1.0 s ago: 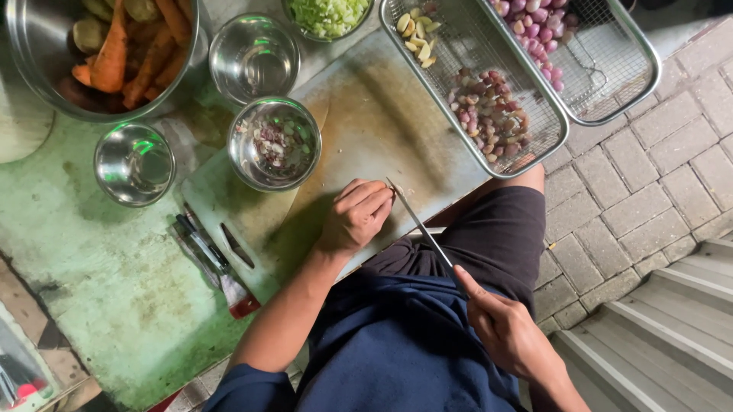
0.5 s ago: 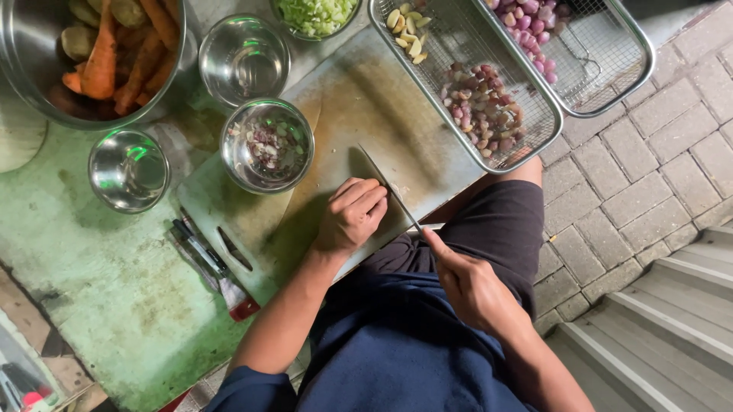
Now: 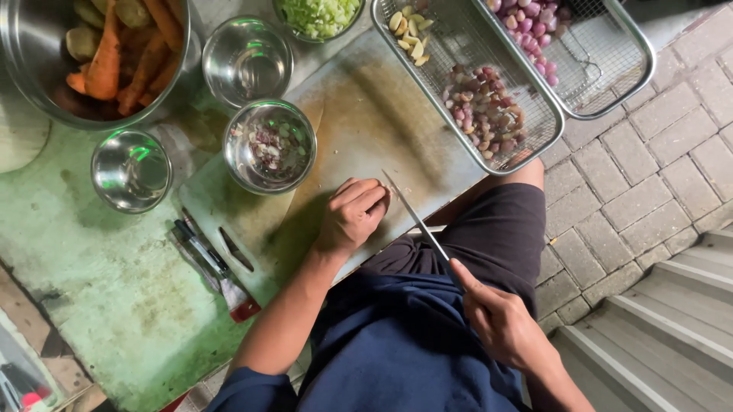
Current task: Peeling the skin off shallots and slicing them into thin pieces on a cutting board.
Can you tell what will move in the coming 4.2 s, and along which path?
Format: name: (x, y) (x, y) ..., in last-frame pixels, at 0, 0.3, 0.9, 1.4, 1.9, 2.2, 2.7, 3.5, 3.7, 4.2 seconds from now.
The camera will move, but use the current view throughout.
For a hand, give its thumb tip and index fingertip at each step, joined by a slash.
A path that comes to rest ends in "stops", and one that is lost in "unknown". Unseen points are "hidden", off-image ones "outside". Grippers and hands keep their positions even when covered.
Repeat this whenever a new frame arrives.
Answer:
steel kitchen knife: (428, 235) (427, 238) (413, 218) (424, 234) (421, 232) (412, 219) (427, 233) (428, 212) (411, 205) (387, 196)
small sliced shallot: (387, 191) (386, 192) (389, 190) (386, 191) (387, 190) (389, 191) (399, 192) (368, 164) hidden hidden
left hand: (380, 187)/(386, 196) (381, 187)/(386, 192) (384, 187)/(387, 192) (379, 188)/(386, 193) (380, 187)/(384, 192) (377, 188)/(383, 192) (380, 186)/(382, 199) (343, 199)/(338, 186) (378, 233)/(380, 190) (304, 184)/(275, 129)
right hand: (473, 300)/(458, 259) (470, 300)/(456, 260) (458, 280)/(438, 237) (469, 298)/(454, 256) (469, 295)/(449, 255) (457, 280)/(437, 239) (474, 295)/(456, 255) (462, 260)/(444, 241) (441, 244)/(417, 226) (432, 238)/(405, 225)

